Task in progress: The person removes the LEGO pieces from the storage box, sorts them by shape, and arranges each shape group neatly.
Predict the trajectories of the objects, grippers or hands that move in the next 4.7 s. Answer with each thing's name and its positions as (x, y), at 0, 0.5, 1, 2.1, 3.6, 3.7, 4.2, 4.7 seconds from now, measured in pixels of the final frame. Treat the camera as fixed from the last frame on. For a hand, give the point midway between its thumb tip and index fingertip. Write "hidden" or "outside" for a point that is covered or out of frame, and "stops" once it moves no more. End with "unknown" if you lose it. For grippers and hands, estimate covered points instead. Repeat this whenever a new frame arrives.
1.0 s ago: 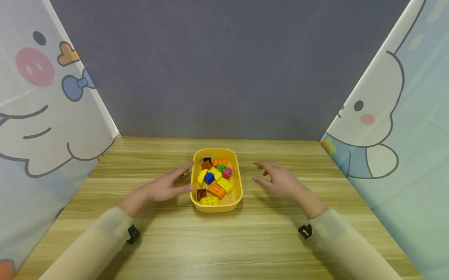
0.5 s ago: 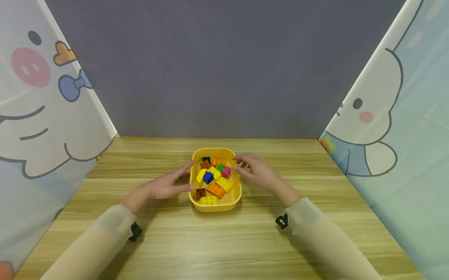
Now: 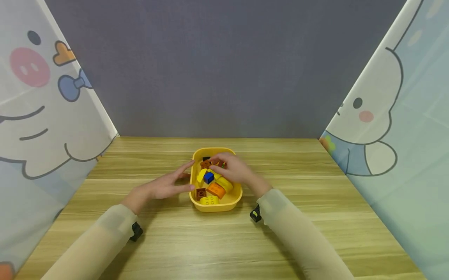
blue square brick: (208, 177) (208, 177) (209, 177) (211, 178) (210, 167) (213, 163) (245, 147) (248, 158)
right hand: (208, 167) (205, 176) (205, 182) (207, 182) (206, 169) (208, 165) (242, 147) (246, 159)

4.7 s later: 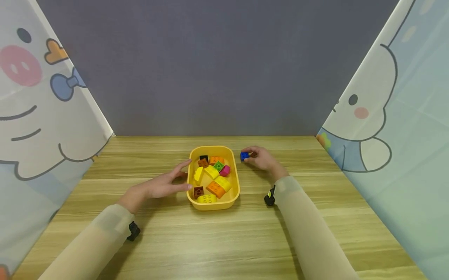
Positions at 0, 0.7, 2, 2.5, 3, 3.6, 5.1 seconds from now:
brown square brick: (199, 192) (199, 192) (199, 192) (199, 192) (199, 192) (199, 192) (208, 180)
right hand: (243, 157) (241, 159) (242, 159) (243, 147) (209, 169) (197, 191) (203, 187)

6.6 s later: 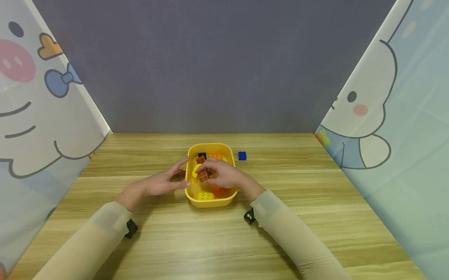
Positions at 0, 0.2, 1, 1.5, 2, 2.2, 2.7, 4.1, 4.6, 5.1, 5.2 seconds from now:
brown square brick: (203, 176) (203, 176) (213, 159) (248, 148) (255, 152) stops
right hand: (198, 180) (197, 180) (209, 163) (246, 149) (255, 152) (256, 156) (256, 156) (256, 147) (234, 152) (204, 157) (202, 157)

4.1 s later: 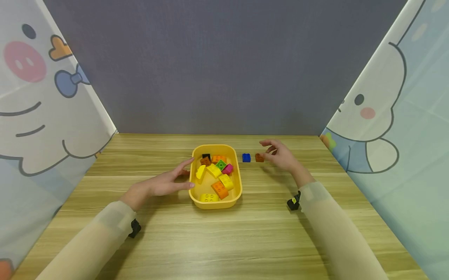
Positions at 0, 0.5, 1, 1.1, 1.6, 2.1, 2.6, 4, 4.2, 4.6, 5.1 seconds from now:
brown square brick: (206, 162) (206, 162) (206, 162) (206, 162) (206, 162) (209, 168) (208, 169) (206, 164) (208, 160) (231, 153) (262, 153)
right hand: (261, 149) (239, 154) (208, 159) (207, 158) (204, 165) (205, 174) (205, 174) (203, 166) (205, 162) (230, 155) (262, 154)

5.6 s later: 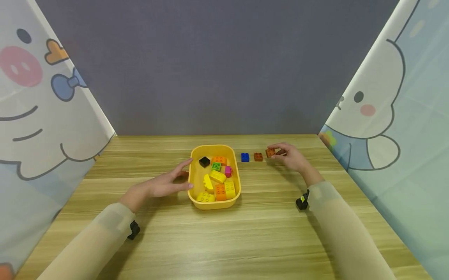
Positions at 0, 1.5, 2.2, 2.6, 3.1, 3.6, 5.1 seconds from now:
right hand: (271, 152) (273, 156) (264, 152) (238, 157) (210, 158) (204, 164) (203, 170)

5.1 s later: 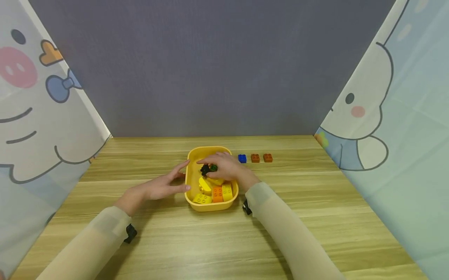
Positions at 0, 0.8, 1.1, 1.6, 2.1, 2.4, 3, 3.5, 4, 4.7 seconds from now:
black square brick: (205, 170) (207, 167) (206, 166) (206, 162) (238, 148) (260, 148) (281, 150) (280, 157) stops
right hand: (200, 171) (204, 170) (202, 169) (202, 164) (235, 150) (261, 149) (282, 150) (282, 158) stops

